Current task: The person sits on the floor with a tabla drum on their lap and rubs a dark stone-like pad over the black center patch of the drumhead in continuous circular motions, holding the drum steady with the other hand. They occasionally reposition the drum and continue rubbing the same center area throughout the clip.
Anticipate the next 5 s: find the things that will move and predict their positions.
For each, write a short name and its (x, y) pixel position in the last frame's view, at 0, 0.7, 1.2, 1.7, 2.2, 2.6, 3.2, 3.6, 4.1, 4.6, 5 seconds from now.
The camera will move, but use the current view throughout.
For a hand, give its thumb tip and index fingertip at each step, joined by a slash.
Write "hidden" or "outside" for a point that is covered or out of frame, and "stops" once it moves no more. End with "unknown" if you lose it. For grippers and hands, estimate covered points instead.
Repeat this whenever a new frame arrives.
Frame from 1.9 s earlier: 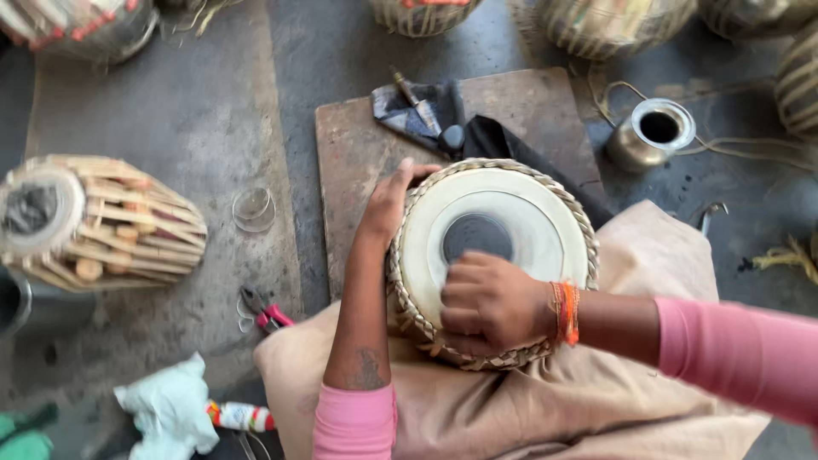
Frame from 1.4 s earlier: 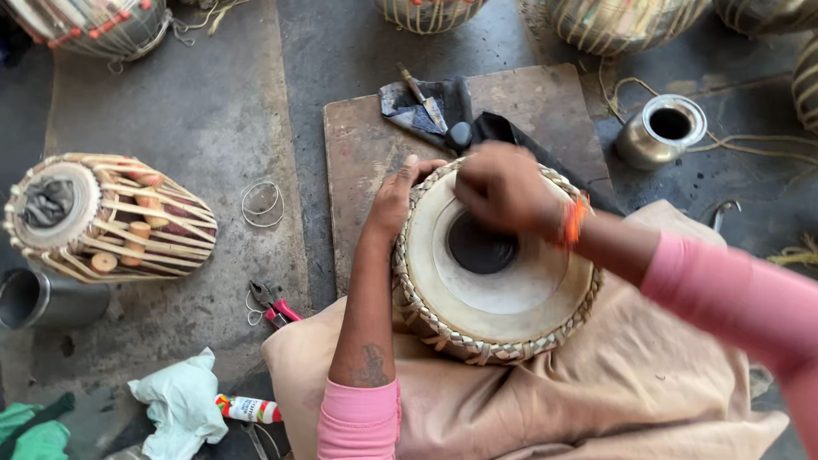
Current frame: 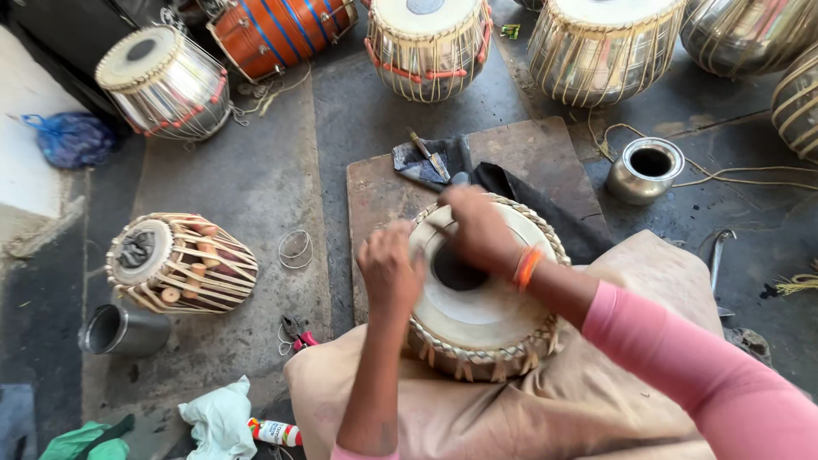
left hand: (427, 242)/(415, 223) (455, 216)/(453, 223) (460, 210)/(455, 213) (465, 205)/(458, 212) (475, 208)/(471, 208) (496, 227)/(493, 219) (480, 228)/(473, 226) (483, 243)/(475, 240) (466, 246)/(457, 244) (466, 251)/(459, 249) (453, 249)/(452, 241)
right hand: (429, 236)/(432, 213) (503, 219)/(489, 196) (515, 224)/(497, 202) (515, 223)/(496, 199) (515, 221)/(497, 197) (517, 221)/(496, 196) stops

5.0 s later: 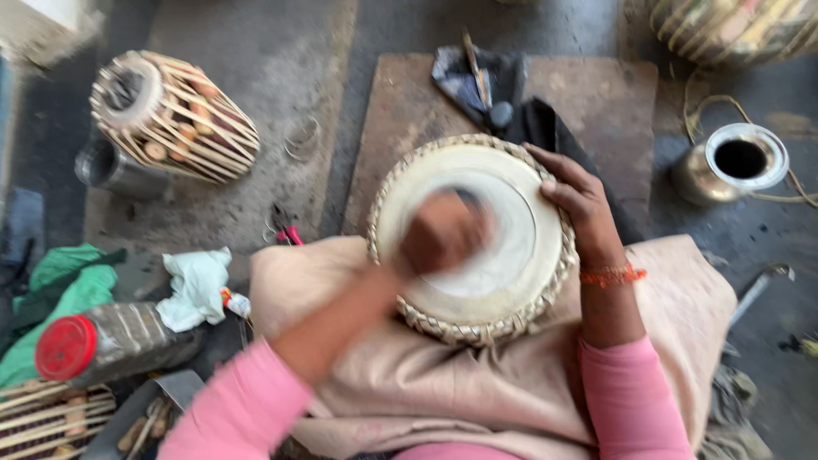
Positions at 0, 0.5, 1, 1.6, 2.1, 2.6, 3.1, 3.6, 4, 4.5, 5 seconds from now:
left hand: (456, 199)/(459, 189) (464, 192)/(462, 193) (476, 180)/(465, 187) (486, 203)/(478, 208) (491, 185)/(478, 185) (502, 201)/(493, 194) (497, 187)/(487, 179) (514, 227)/(497, 225) (507, 181)/(499, 184) (508, 187)/(507, 171) (521, 201)/(519, 171)

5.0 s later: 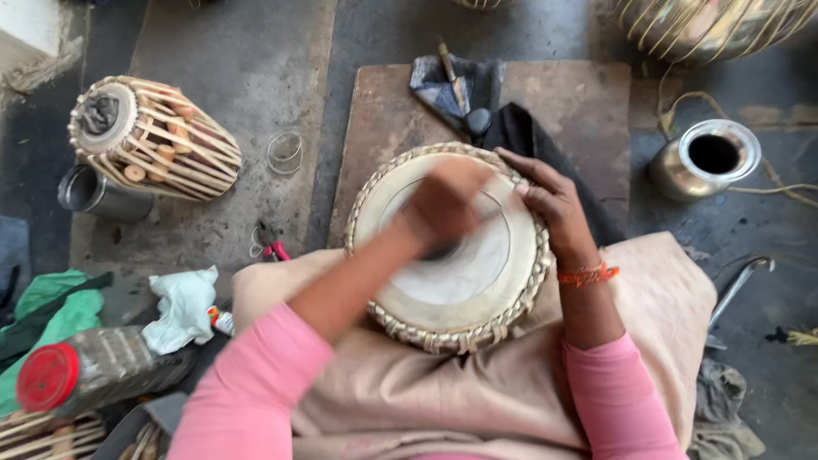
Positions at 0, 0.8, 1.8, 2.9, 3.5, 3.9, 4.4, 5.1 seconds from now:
left hand: (499, 205)/(495, 176) (494, 193)/(490, 159) (473, 215)/(452, 192) (465, 226)/(444, 211) (461, 218)/(441, 211) (458, 221)/(442, 201) (474, 230)/(463, 213) (478, 221)/(467, 197)

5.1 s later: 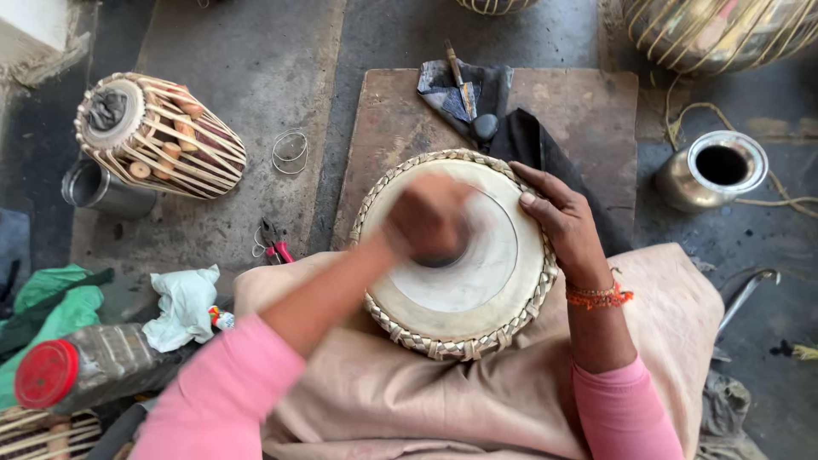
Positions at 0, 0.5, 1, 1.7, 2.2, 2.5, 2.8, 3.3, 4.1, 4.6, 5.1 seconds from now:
left hand: (485, 226)/(474, 202) (497, 243)/(482, 209) (488, 246)/(485, 217) (500, 217)/(495, 185) (511, 214)/(509, 187) (512, 207)/(502, 182) (497, 208)/(489, 186) (493, 217)/(483, 184) (484, 226)/(472, 202) (473, 224)/(453, 197) (480, 270)/(462, 250)

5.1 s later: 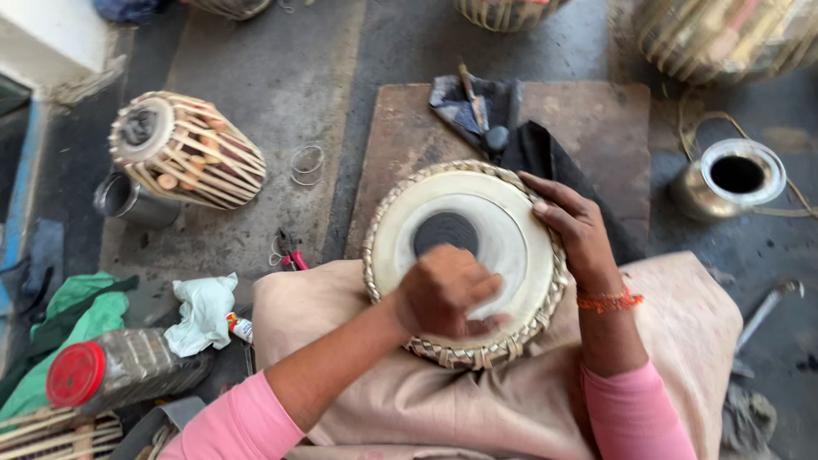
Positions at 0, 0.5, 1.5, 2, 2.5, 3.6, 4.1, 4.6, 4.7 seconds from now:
left hand: (491, 278)/(473, 257) (474, 236)/(457, 220) (479, 232)/(463, 210) (469, 229)/(451, 213) (484, 259)/(462, 238) (496, 248)/(480, 222) (497, 235)/(483, 207) (500, 259)/(489, 230) (500, 240)/(488, 209)

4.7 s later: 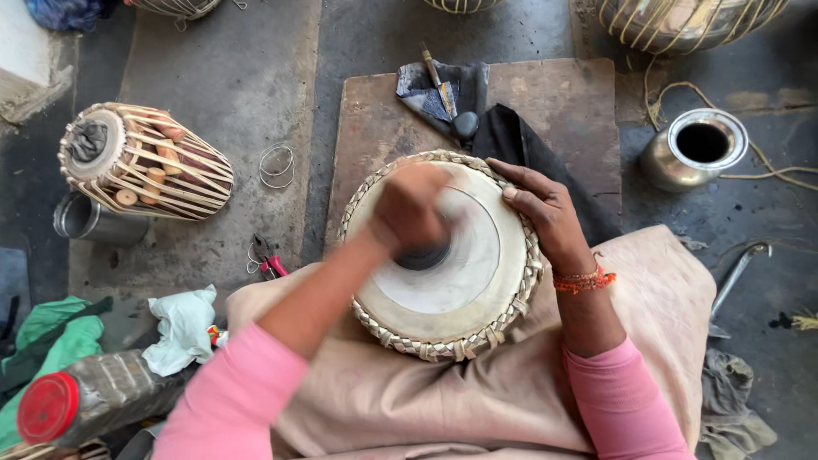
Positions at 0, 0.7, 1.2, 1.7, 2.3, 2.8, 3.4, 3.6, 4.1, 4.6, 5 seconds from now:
tabla drum with cream head and black center: (441, 254) (439, 255) (439, 255) (438, 254) (441, 255) (441, 253) (444, 254) (449, 252) (463, 248) (472, 256) (472, 254)
left hand: (476, 228)/(461, 198) (472, 216)/(463, 187) (485, 219)/(479, 188) (509, 238)/(495, 212) (481, 218)/(479, 191) (471, 233)/(462, 206) (476, 257)/(454, 246) (468, 210)/(449, 200) (439, 176)/(440, 144) (419, 174)/(432, 151) (417, 176)/(430, 157)
right hand: (506, 194)/(492, 164) (504, 193)/(490, 164) (505, 195)/(491, 167) (508, 195)/(492, 165) (509, 195)/(494, 165) (511, 192)/(495, 164) (510, 194)/(494, 164) (500, 208)/(495, 173) (434, 236)/(453, 234) (406, 290)/(424, 277) (417, 281)/(428, 265)

